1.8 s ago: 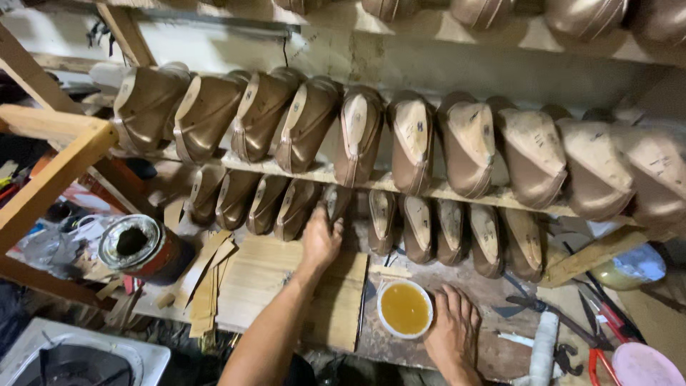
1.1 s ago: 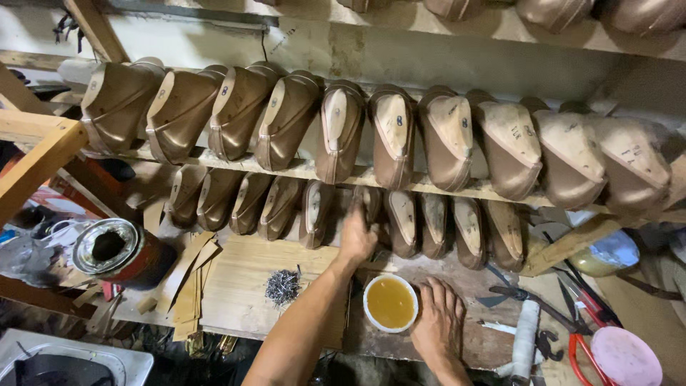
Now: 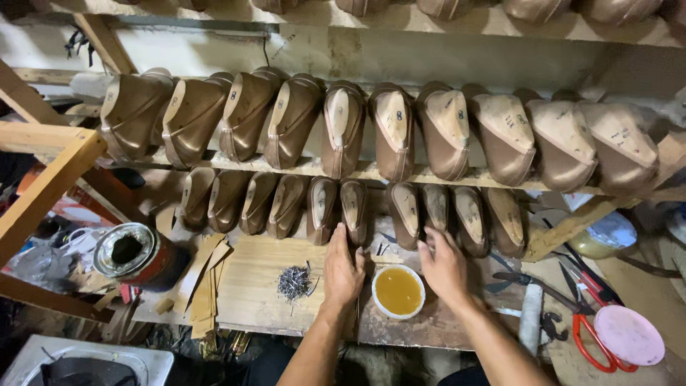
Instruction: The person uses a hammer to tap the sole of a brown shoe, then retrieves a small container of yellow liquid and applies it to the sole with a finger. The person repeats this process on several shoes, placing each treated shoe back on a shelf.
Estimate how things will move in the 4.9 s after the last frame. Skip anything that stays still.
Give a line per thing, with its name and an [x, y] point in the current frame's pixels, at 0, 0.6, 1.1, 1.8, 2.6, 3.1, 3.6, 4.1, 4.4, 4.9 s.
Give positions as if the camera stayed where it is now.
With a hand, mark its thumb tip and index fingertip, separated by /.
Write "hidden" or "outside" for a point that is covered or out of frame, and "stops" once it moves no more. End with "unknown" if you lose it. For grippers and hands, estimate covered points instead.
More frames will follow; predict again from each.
brown shoe on a wooden last: [404, 214] [388, 216] stops
brown shoe on a wooden last: [435, 213] [435, 213] [431, 220] [422, 222] stops
brown shoe on a wooden last: [472, 221] [472, 221] [472, 221] [472, 221] [472, 221] [458, 228] stops
brown shoe on a wooden last: [506, 221] [506, 221] [506, 221] [506, 221] [506, 221] [506, 221] [513, 231] [511, 270] [449, 330] [341, 385]
left hand: [357, 250]/[339, 225] [355, 255]/[341, 228] [358, 256]/[341, 230] [359, 257]/[341, 231] [358, 258]/[342, 232] [357, 258]/[341, 233] [356, 258]/[342, 234] [359, 253]/[341, 228] [386, 311]/[368, 266] [331, 380]/[331, 340]
right hand: [422, 246]/[427, 231] [381, 235]/[391, 217] [421, 235]/[437, 218] [380, 243]/[390, 218] [439, 234]/[454, 218] [457, 242]/[467, 234] [508, 233]/[515, 233] [540, 303]/[522, 291] [484, 373]/[459, 355] [420, 345]/[420, 321]

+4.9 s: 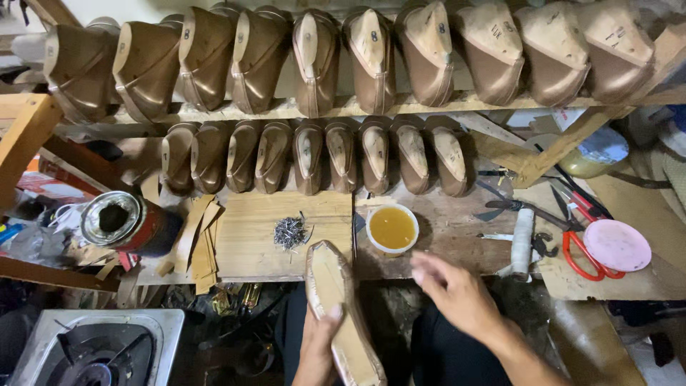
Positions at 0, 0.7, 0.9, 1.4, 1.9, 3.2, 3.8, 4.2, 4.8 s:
brown shoe on a wooden last: [341, 316] [356, 342] [357, 342] [373, 347] [381, 347] [357, 331] [370, 327] [380, 335] [377, 329]
left hand: [333, 316]/[331, 281] [330, 345]/[340, 299] [337, 350]/[339, 301] [351, 362]/[354, 305] [360, 356]/[366, 302] [325, 305]/[346, 283] [343, 302]/[358, 272] [359, 316]/[369, 280] [351, 301]/[363, 271]
right hand: [417, 276]/[416, 254] [390, 255]/[397, 226] [393, 247]/[403, 237] [394, 310]/[374, 288] [399, 310]/[379, 286] [387, 252]/[392, 217] [391, 364]/[373, 318] [395, 331]/[379, 287] [386, 364]/[362, 346]

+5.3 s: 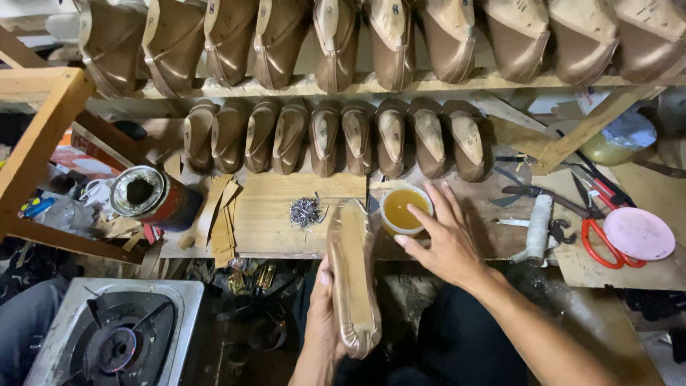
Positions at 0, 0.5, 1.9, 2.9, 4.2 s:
brown shoe on a wooden last: [353, 279] [370, 274] [388, 270] [388, 277] [350, 313]
left hand: [320, 271]/[344, 252] [340, 268]/[357, 243] [365, 256]/[383, 233] [361, 270]/[378, 242] [321, 293]/[354, 278]
right hand: [404, 239]/[410, 207] [413, 268]/[410, 254] [397, 355]/[373, 334] [396, 352]/[377, 330] [402, 239]/[411, 208]

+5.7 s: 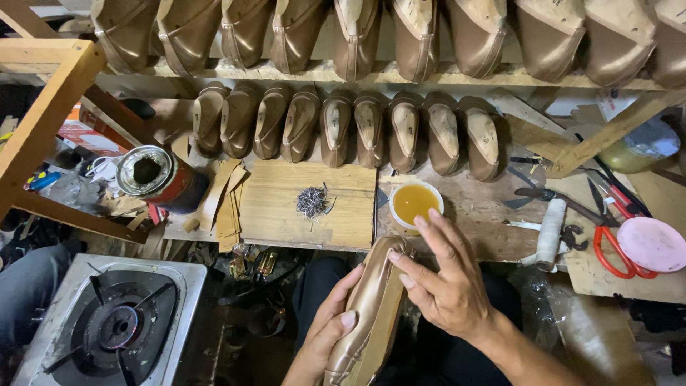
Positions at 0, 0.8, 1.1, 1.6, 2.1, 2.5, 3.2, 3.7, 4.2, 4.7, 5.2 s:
brown shoe on a wooden last: [368, 316] [361, 311] [355, 300] [358, 301] [368, 301] [369, 300] [348, 294] [356, 296] [358, 275] [357, 272] [378, 266]
left hand: [351, 313]/[363, 272] [333, 298]/[359, 265] [328, 291]/[348, 258] [334, 292]/[348, 259] [348, 294]/[362, 258] [347, 290]/[360, 255] [317, 290]/[345, 248] [325, 287]/[353, 249] [328, 262]/[348, 233] [325, 268]/[337, 233] [350, 267]/[354, 228]
right hand: [405, 276]/[392, 256] [405, 275]/[399, 252] [407, 230]/[416, 200] [408, 261]/[405, 245] [392, 292]/[376, 268] [383, 327]/[367, 304] [399, 257]/[401, 227] [414, 238]/[420, 230] [376, 358]/[362, 318] [415, 230]/[419, 218] [386, 315]/[372, 273]

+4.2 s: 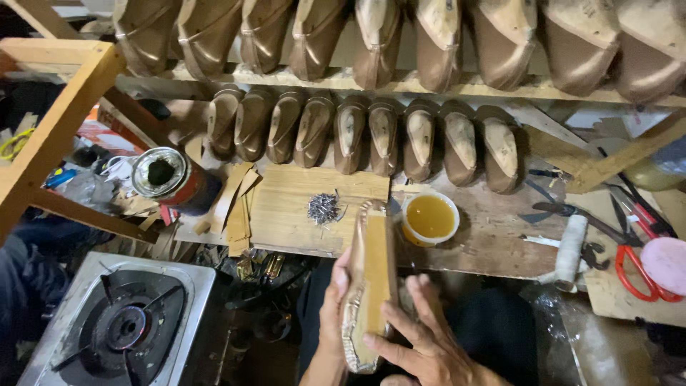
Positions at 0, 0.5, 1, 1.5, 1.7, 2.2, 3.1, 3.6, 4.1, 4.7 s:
brown shoe on a wooden last: [369, 287] [368, 284] [389, 279] [390, 279] [388, 278] [380, 277] [378, 278] [382, 280] [375, 278] [369, 275]
left hand: [339, 272]/[359, 243] [335, 279]/[348, 243] [361, 279]/[366, 239] [361, 274]/[368, 239] [362, 271]/[369, 240] [353, 266]/[362, 240] [352, 265]/[361, 243] [357, 265]/[370, 245] [349, 258]/[381, 249] [343, 259]/[375, 251]
right hand: [385, 375]/[371, 333] [427, 242]/[432, 230] [397, 332]/[384, 287] [397, 340]/[379, 311] [395, 346]/[376, 320] [391, 362]/[374, 333] [389, 366]/[369, 328] [386, 363]/[365, 334] [380, 363]/[361, 336] [392, 350]/[378, 325]

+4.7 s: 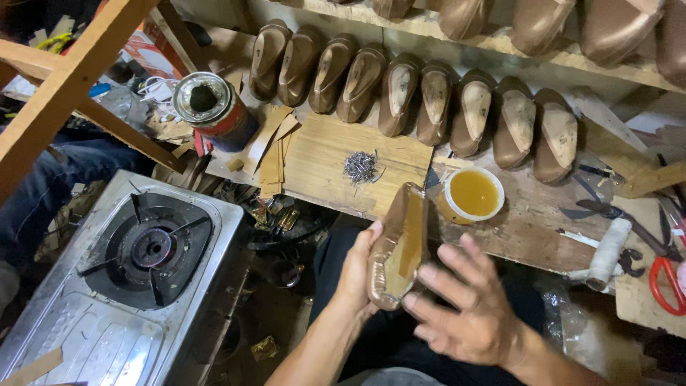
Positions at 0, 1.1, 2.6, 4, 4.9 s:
left hand: [375, 226]/[408, 224] [375, 222]/[407, 221] [366, 246]/[375, 215] [385, 237]/[396, 210] [376, 232]/[411, 212]
right hand: [418, 322]/[409, 296] [406, 330]/[391, 297] [463, 221]/[474, 193] [434, 307]/[415, 262] [438, 290]/[425, 258]

